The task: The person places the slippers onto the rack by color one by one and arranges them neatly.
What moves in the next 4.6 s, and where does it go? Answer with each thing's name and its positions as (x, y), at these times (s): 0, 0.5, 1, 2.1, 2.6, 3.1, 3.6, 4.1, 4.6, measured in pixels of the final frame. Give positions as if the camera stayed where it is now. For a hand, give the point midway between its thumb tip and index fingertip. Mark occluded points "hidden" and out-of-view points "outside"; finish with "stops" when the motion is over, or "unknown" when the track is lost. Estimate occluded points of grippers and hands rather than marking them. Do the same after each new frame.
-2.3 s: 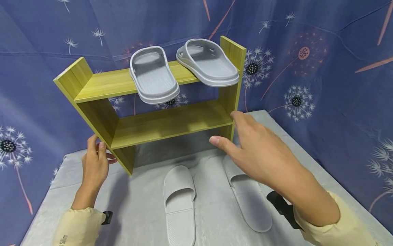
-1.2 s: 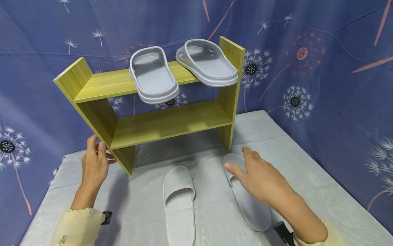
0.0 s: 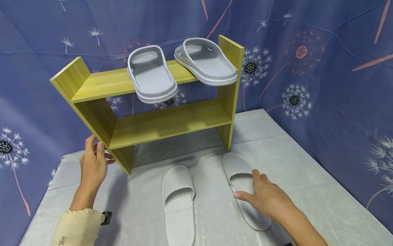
light gray slide slipper: (246, 191) (246, 191) (246, 191) (246, 191) (246, 191) (246, 190) (246, 190) (245, 187) (243, 182)
right hand: (250, 183) (254, 194) (258, 201) (256, 208) (255, 211) (256, 208) (259, 208) (257, 206) (257, 202)

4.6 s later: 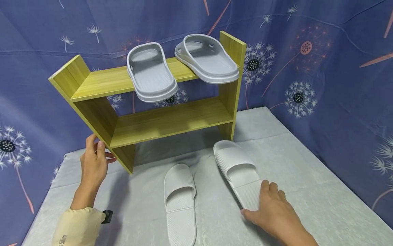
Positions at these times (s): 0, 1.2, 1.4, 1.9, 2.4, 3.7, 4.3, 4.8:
light gray slide slipper: (244, 182) (238, 160) (237, 155) (229, 145) (221, 139) (207, 116) (204, 112) (203, 115)
right hand: (259, 202) (255, 185) (254, 181) (247, 168) (240, 159) (222, 130) (216, 123) (214, 125)

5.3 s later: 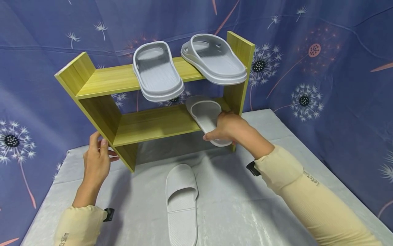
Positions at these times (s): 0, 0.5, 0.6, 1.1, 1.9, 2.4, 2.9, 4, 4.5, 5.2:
right hand: (217, 131) (216, 132) (216, 132) (217, 131) (217, 122) (208, 135) (196, 160) (188, 203) (189, 214) (187, 225)

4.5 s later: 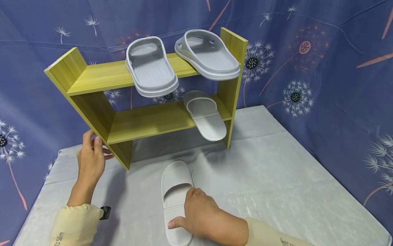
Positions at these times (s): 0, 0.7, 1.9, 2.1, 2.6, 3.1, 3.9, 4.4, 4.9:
light gray slide slipper: (177, 202) (177, 202) (177, 201) (176, 202) (170, 207) (168, 210) (175, 194) (174, 177) (178, 163)
right hand: (185, 209) (183, 221) (175, 226) (174, 225) (181, 220) (183, 225) (192, 207) (196, 195) (199, 177)

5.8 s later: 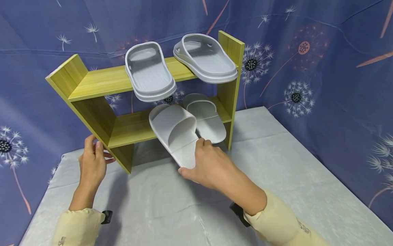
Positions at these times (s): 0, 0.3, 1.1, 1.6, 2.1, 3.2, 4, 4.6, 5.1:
light gray slide slipper: (178, 137) (177, 136) (170, 131) (166, 127) stops
left hand: (102, 138) (102, 137) (102, 138) (102, 138) (102, 138) (102, 138) (102, 138) (101, 139) (94, 139)
right hand: (195, 156) (191, 151) (180, 145) (174, 143) (174, 140) (170, 135) (165, 136) (172, 128) (199, 115)

